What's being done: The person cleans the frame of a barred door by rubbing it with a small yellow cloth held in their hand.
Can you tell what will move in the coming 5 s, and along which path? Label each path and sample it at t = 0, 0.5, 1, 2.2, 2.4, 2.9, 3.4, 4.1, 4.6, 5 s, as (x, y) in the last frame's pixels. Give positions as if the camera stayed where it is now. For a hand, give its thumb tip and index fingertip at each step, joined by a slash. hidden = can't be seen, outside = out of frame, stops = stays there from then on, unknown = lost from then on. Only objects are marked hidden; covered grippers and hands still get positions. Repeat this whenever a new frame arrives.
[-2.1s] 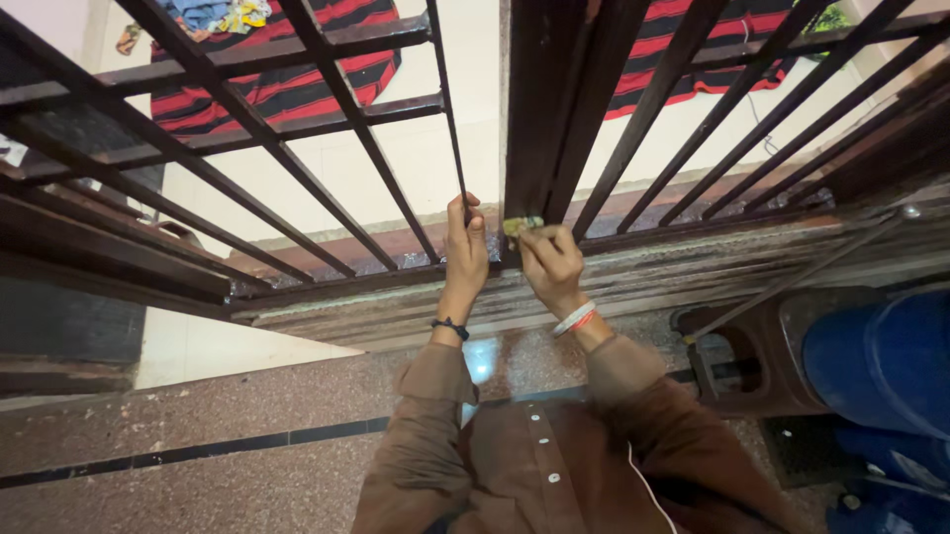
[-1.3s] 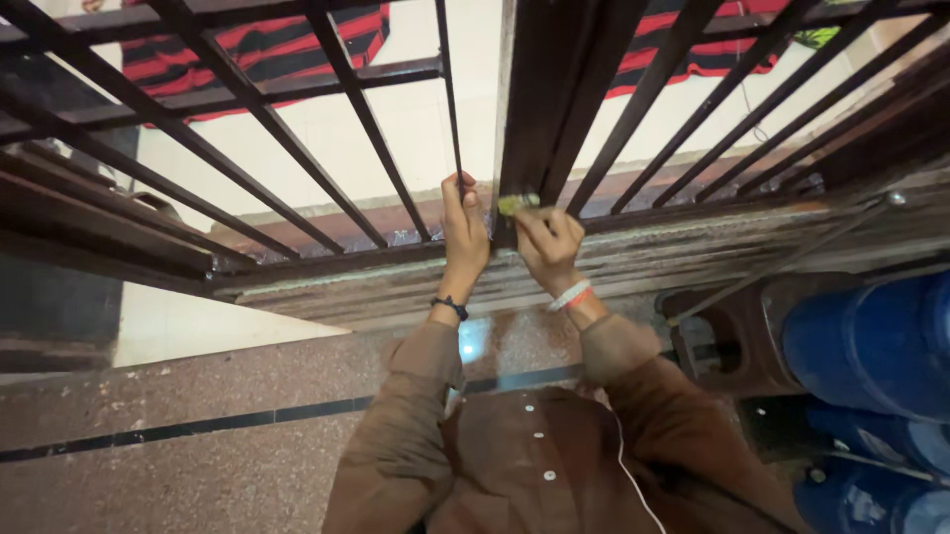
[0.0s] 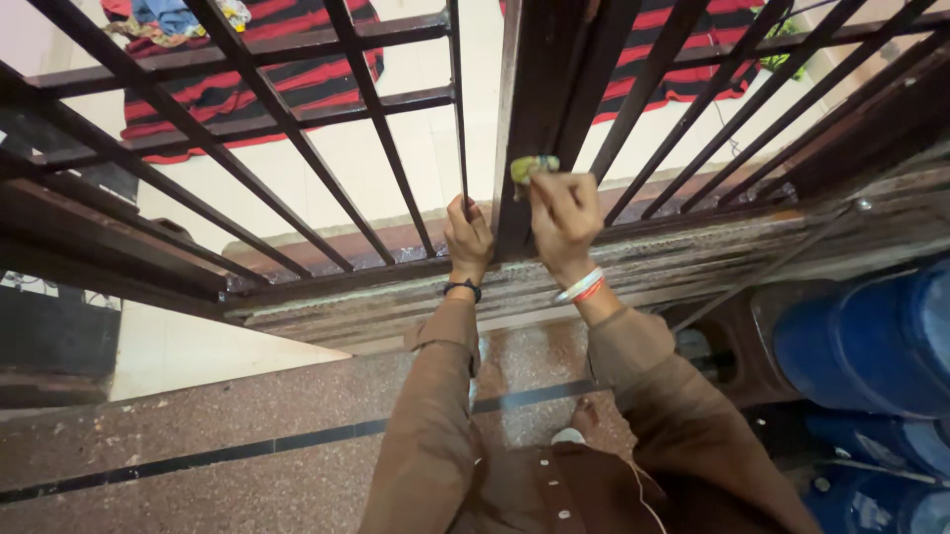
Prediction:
small yellow cloth: (531, 169) (528, 172) (529, 188) (537, 136) (531, 163) (534, 153) (532, 168) (532, 166) (547, 145) (527, 201)
right hand: (532, 181)/(535, 171) (530, 186)/(533, 175) (515, 208)/(531, 188) (541, 158)/(546, 143) (540, 187)/(536, 167) (532, 167)/(540, 152) (544, 193)/(533, 169) (543, 186)/(538, 173) (551, 167)/(549, 149) (534, 212)/(532, 200)

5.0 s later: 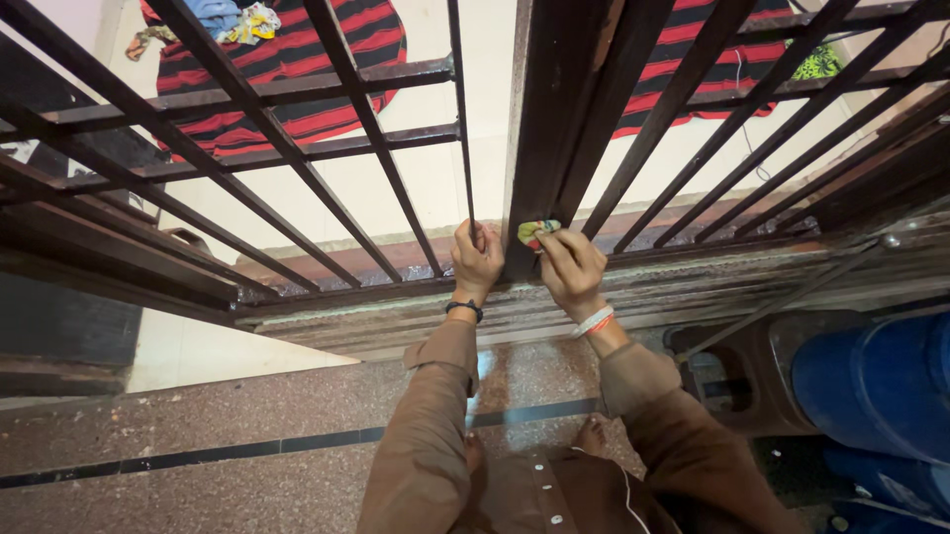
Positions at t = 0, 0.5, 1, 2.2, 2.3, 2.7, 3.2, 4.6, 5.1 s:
small yellow cloth: (537, 231) (562, 201) (561, 200) (549, 217) (547, 222) (563, 193) (547, 226) (550, 231) (554, 236)
left hand: (487, 228)/(474, 220) (491, 227)/(476, 220) (493, 226)/(479, 220) (495, 231)/(477, 222) (495, 231)/(479, 225) (501, 231)/(484, 239) (504, 231)/(485, 238) (502, 230)/(484, 236) (498, 235)/(492, 233)
right hand: (544, 242)/(542, 231) (565, 216)/(569, 202) (568, 218)/(570, 204) (556, 229)/(555, 218) (553, 234)/(551, 224) (571, 207)/(570, 196) (552, 239)/(548, 228) (560, 242)/(554, 230) (558, 247)/(554, 239)

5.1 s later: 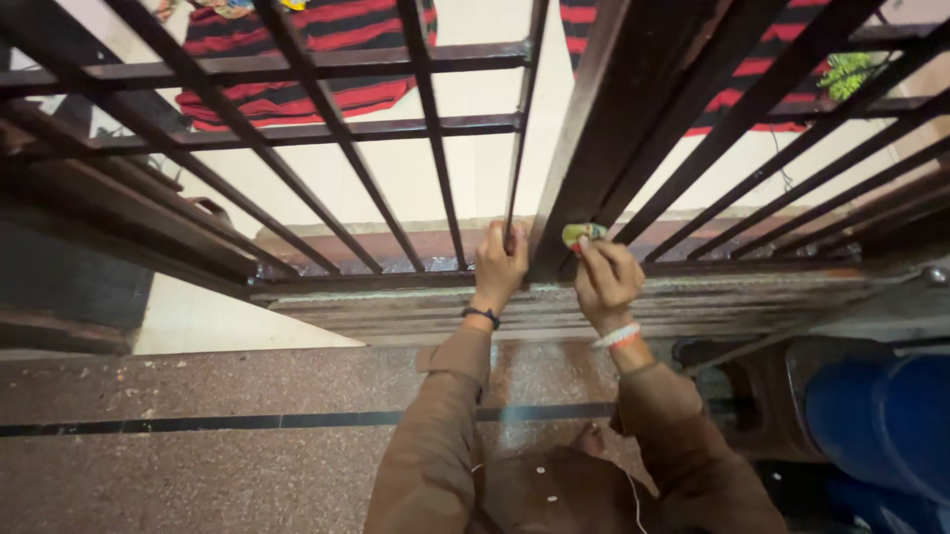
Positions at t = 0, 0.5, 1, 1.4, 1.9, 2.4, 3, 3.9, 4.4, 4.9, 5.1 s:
small yellow cloth: (582, 234) (541, 272) (519, 273) (520, 266) (520, 254) (524, 243) (525, 248) (521, 267) (521, 270) (520, 266) (525, 254)
left hand: (521, 229)/(515, 227) (481, 269)/(475, 256) (490, 228)/(489, 240) (482, 227)/(474, 240) stops
right hand: (584, 246)/(582, 237) (538, 286)/(541, 269) (519, 273)/(518, 259) (509, 270)/(521, 258) (516, 265)/(526, 235) (521, 258)/(528, 234) (521, 258)/(527, 235) (518, 271)/(520, 250) (516, 277)/(519, 255) (518, 272)/(523, 251) (520, 261)/(527, 237)

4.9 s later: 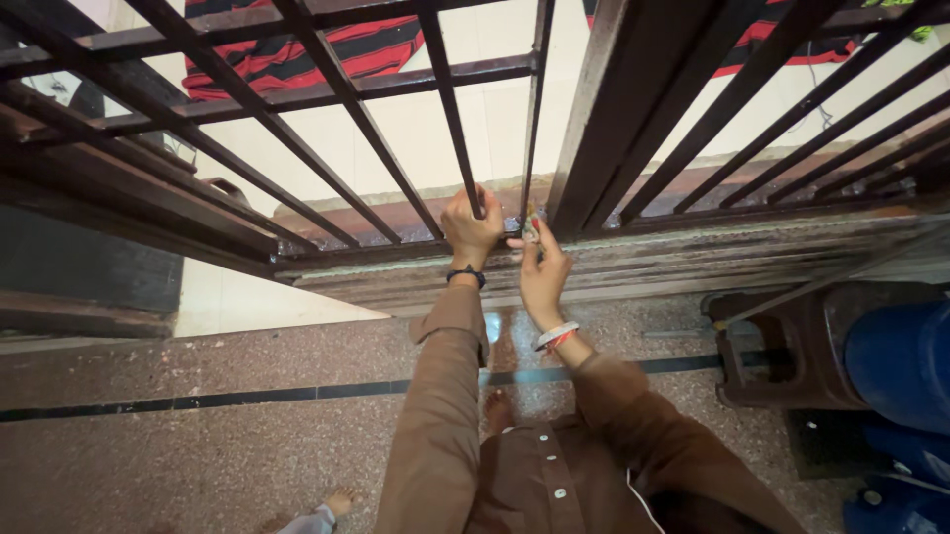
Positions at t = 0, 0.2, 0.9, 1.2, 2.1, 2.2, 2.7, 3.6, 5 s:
small yellow cloth: (531, 225) (536, 212) (536, 212) (533, 223) (535, 196) (532, 221) (533, 219) (537, 176) (528, 212)
right hand: (530, 231)/(534, 210) (531, 219)/(538, 193) (532, 220)/(537, 198) (530, 230)/(533, 208) (530, 213)/(537, 186) (528, 224)/(533, 202) (528, 225)/(534, 202) (534, 199)/(542, 171) (526, 217)/(529, 196)

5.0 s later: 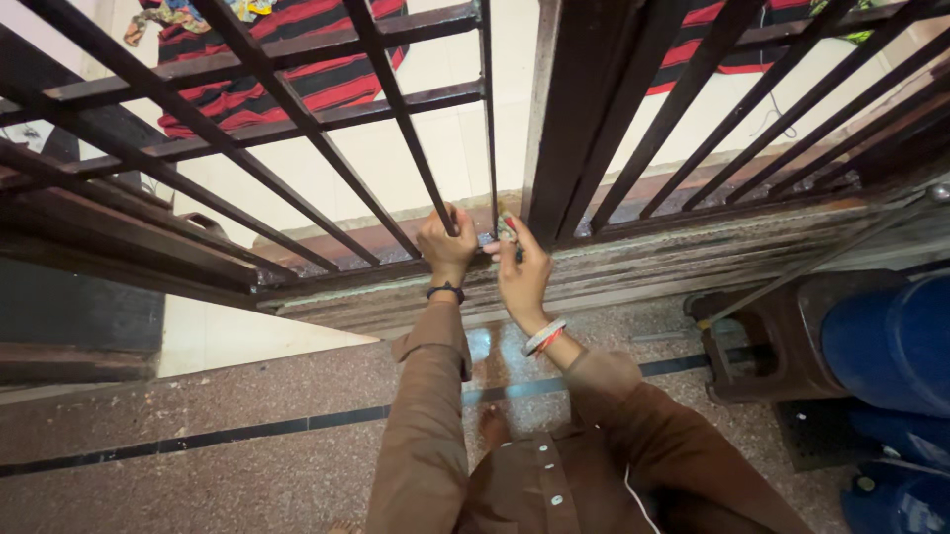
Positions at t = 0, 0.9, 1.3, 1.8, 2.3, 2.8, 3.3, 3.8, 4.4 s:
small yellow cloth: (506, 227) (505, 184) (504, 195) (509, 227) (513, 232) (510, 196) (518, 170) (518, 183) (518, 164)
right hand: (504, 232)/(506, 211) (508, 207)/(511, 180) (507, 214)/(507, 189) (508, 234)/(508, 214) (511, 236)/(512, 214) (511, 212)/(514, 186) (522, 195)/(522, 166) (520, 197)/(523, 172) (519, 185)/(522, 153)

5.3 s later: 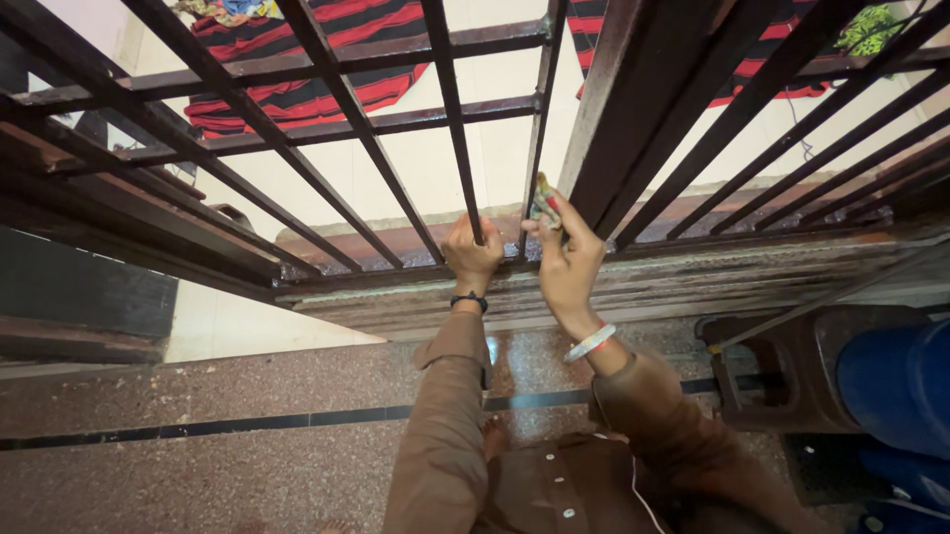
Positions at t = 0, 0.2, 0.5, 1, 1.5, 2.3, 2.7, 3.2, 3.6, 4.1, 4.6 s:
small yellow cloth: (545, 200) (551, 176) (548, 185) (552, 156) (553, 144) (542, 183) (537, 166) (534, 171) (534, 188) (534, 194) (533, 198)
right hand: (544, 209)/(550, 180) (550, 192)/(556, 160) (548, 199)/(553, 167) (551, 176)/(559, 141) (556, 173)/(560, 131) (537, 198)/(549, 158) (537, 188)/(545, 149) (533, 195)/(538, 161) (530, 207)/(536, 177) (532, 212)/(536, 184) (534, 219)/(535, 189)

